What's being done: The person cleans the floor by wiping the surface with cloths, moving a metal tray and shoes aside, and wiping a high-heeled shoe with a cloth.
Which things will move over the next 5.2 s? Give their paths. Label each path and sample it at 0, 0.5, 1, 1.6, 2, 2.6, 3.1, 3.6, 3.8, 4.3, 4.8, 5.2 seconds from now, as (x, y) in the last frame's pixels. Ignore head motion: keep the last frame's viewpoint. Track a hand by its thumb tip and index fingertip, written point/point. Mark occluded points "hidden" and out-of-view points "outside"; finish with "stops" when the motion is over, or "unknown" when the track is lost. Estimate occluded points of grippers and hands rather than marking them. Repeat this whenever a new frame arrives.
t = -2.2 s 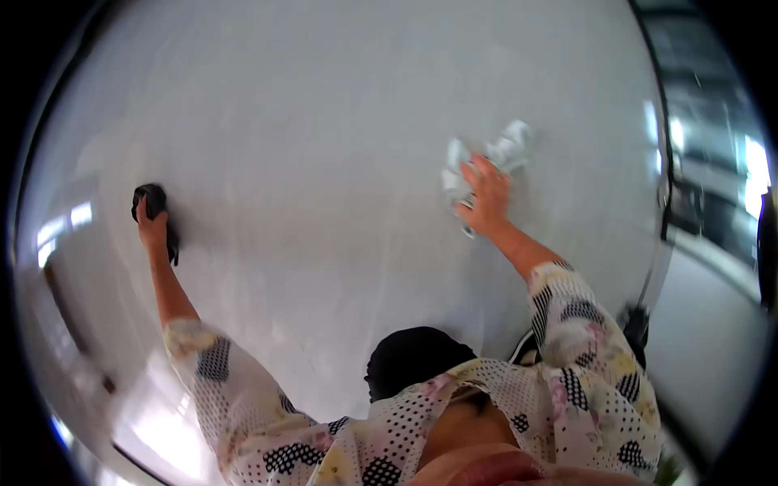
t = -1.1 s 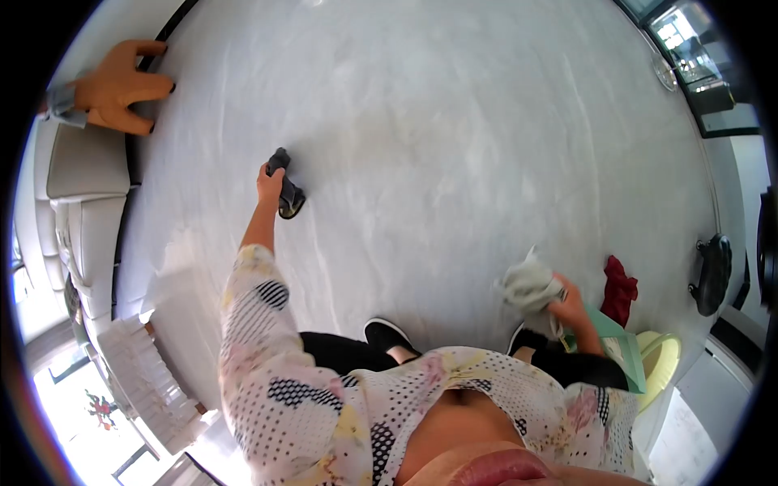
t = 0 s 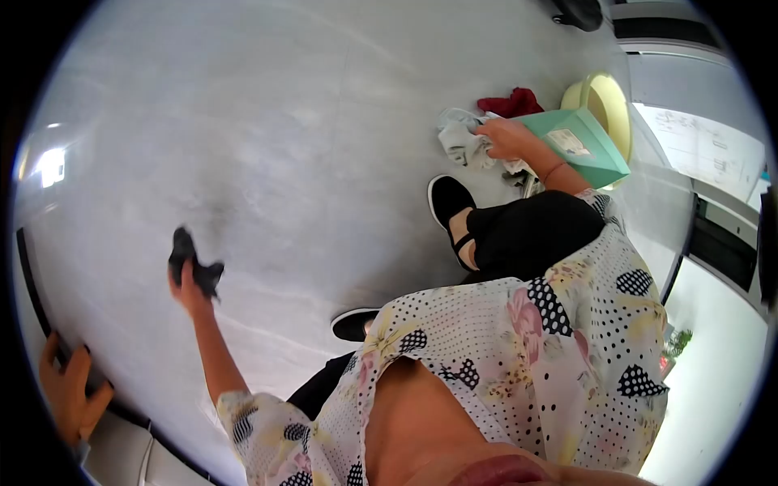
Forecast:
light gray cloth: (466, 139) (502, 128) (429, 89) (476, 75) (486, 70) (464, 66) (399, 72) (396, 104) (421, 71) (490, 93) (393, 260) (242, 322)
black high-heeled shoe: (193, 265) (215, 350) (359, 231) (218, 377) (171, 274) (247, 261) (121, 198) (447, 64) (370, 162) (447, 223) (484, 210) (484, 210)
left hand: (189, 257)/(180, 250) (201, 345)/(195, 347) (384, 244)/(373, 228) (216, 384)/(206, 379) (182, 256)/(168, 258) (229, 287)/(227, 271) (142, 163)/(127, 165) (441, 53)/(430, 44) (351, 160)/(342, 140) (462, 229)/(440, 198) (374, 260)/(360, 229) (228, 344)/(223, 337)
right hand: (496, 150)/(483, 136) (504, 127)/(498, 109) (480, 100)/(473, 86) (510, 84)/(505, 75) (518, 80)/(521, 68) (491, 90)/(490, 55) (408, 120)/(400, 86) (411, 121)/(408, 88) (423, 122)/(418, 94) (509, 78)/(498, 60) (441, 240)/(388, 193) (484, 145)/(474, 128)

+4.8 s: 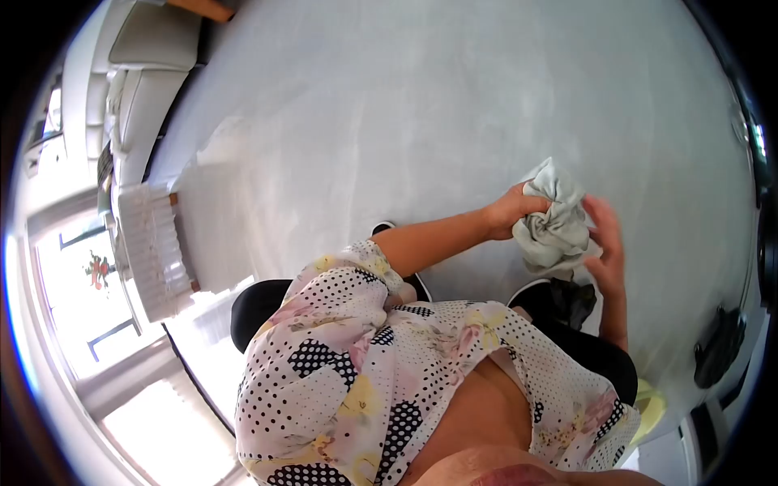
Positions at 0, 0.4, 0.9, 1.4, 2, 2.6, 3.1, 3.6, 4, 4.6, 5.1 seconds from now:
light gray cloth: (553, 222) (421, 115) (490, 92) (555, 198) (370, 183) (442, 157) (458, 120) (382, 76) (399, 36) (530, 115) (524, 122)
black high-heeled shoe: (571, 301) (571, 301) (585, 306) (577, 306) (582, 301) (602, 301) (601, 302) (602, 298) (606, 300) (616, 290) (615, 290)
left hand: (556, 204)/(567, 190) (401, 103)/(399, 100) (502, 128)/(492, 97) (535, 202)/(546, 174) (392, 198)/(373, 185) (428, 161)/(438, 139) (484, 165)/(477, 140) (376, 92)/(364, 76) (422, 34)/(406, 30) (521, 109)/(524, 105) (549, 120)/(537, 69)
right hand: (586, 252)/(598, 204) (616, 293)/(626, 279) (574, 329)/(596, 302) (576, 321)/(590, 297) (587, 314)/(594, 295) (616, 299)/(625, 289) (615, 300)/(625, 287) (617, 300)/(625, 286) (622, 315)/(633, 299) (625, 300)/(635, 288) (625, 296)/(635, 284)

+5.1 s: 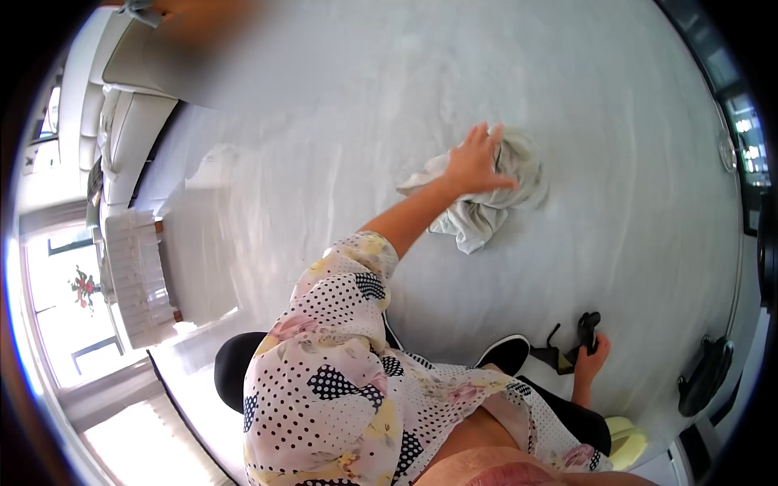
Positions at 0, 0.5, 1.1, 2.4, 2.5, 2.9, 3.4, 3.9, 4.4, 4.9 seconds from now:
light gray cloth: (484, 191) (455, 173) (364, 120) (300, 353) (284, 288) (314, 173) (497, 244) (536, 227) (508, 5) (419, 42)
black high-heeled shoe: (574, 344) (578, 346) (583, 263) (575, 262) (573, 265) (581, 268) (589, 297) (610, 309) (602, 310) (600, 323)
left hand: (509, 188)/(500, 136) (443, 171)/(449, 151) (379, 107)/(352, 86) (299, 335)/(315, 330) (287, 290)/(289, 273) (319, 178)/(313, 163) (491, 229)/(500, 217) (527, 225)/(546, 208) outside (439, 46)/(438, 31)
right hand: (586, 346)/(597, 335) (588, 350)/(599, 335) (580, 263)/(598, 244) (569, 257)/(584, 237) (570, 260)/(584, 241) (576, 268)/(587, 244) (601, 295)/(606, 286) (618, 309)/(630, 311) (603, 308)/(617, 309) (607, 329)/(616, 327)

